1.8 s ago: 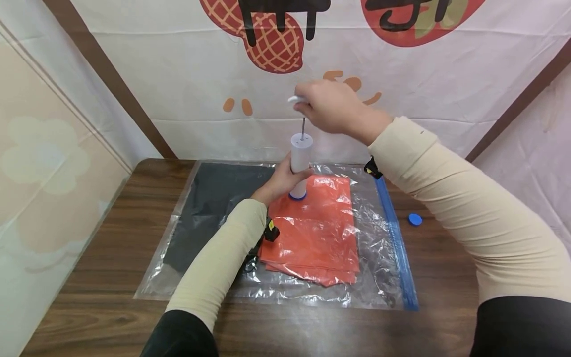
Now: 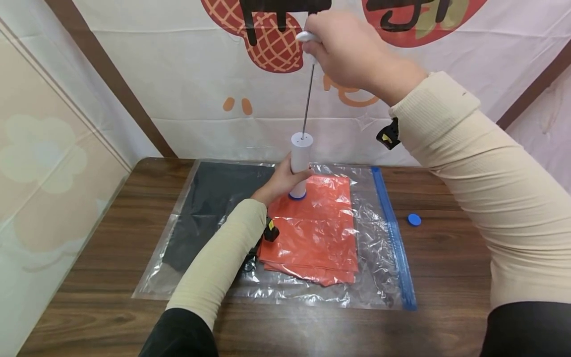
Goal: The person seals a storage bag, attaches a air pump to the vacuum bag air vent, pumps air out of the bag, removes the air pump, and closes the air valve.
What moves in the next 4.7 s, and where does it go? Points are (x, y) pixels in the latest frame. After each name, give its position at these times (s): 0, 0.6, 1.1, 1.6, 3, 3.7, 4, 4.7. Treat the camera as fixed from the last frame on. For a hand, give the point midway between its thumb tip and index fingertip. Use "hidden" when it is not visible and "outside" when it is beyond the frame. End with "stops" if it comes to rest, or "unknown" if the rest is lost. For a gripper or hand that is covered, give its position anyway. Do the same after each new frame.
right hand: (293, 46) (286, 121) (286, 132) (290, 100) (289, 90) (286, 132) (287, 125) (289, 60)

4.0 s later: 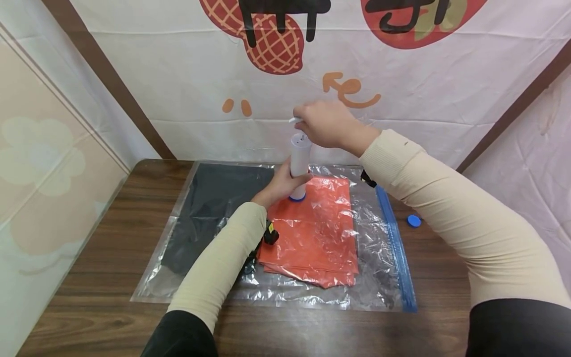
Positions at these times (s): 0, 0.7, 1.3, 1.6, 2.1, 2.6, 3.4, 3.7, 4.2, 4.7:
right hand: (286, 126) (289, 61) (295, 38) (289, 79) (285, 124) (286, 130) (289, 51) (292, 31) (287, 76) (286, 120)

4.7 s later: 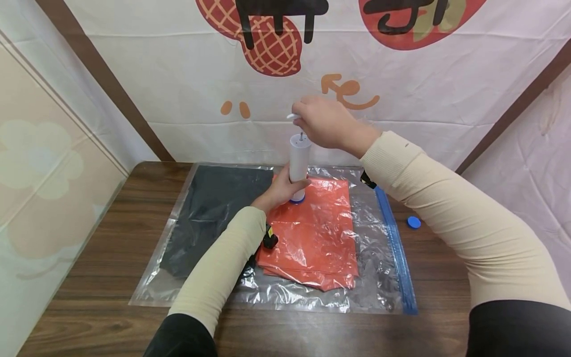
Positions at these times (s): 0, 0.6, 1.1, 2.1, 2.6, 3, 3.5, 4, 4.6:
right hand: (284, 122) (283, 133) (283, 104) (287, 33) (284, 96) (282, 128) (282, 126) (284, 73) (289, 35)

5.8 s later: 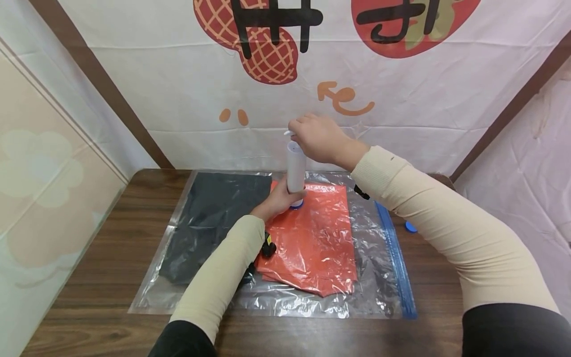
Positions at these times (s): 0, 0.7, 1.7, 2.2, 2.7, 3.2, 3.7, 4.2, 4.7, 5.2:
right hand: (283, 138) (283, 101) (283, 73) (281, 129) (281, 128) (279, 67) (278, 52) (279, 121) (279, 136) (277, 77)

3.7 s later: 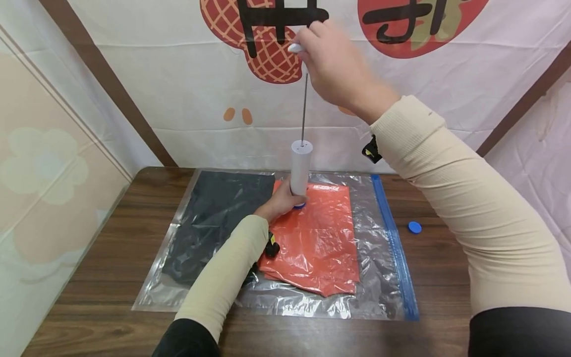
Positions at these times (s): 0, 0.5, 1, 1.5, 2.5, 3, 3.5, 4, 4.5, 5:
right hand: (285, 52) (284, 120) (284, 135) (283, 77) (284, 116) (285, 137) (285, 100) (287, 55) (284, 81) (284, 132)

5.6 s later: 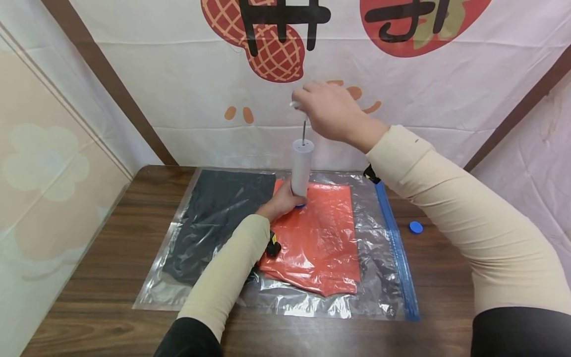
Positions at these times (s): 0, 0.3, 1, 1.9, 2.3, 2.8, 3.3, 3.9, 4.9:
right hand: (286, 108) (289, 66) (287, 91) (288, 131) (286, 99) (288, 61) (286, 99) (286, 134) (287, 63)

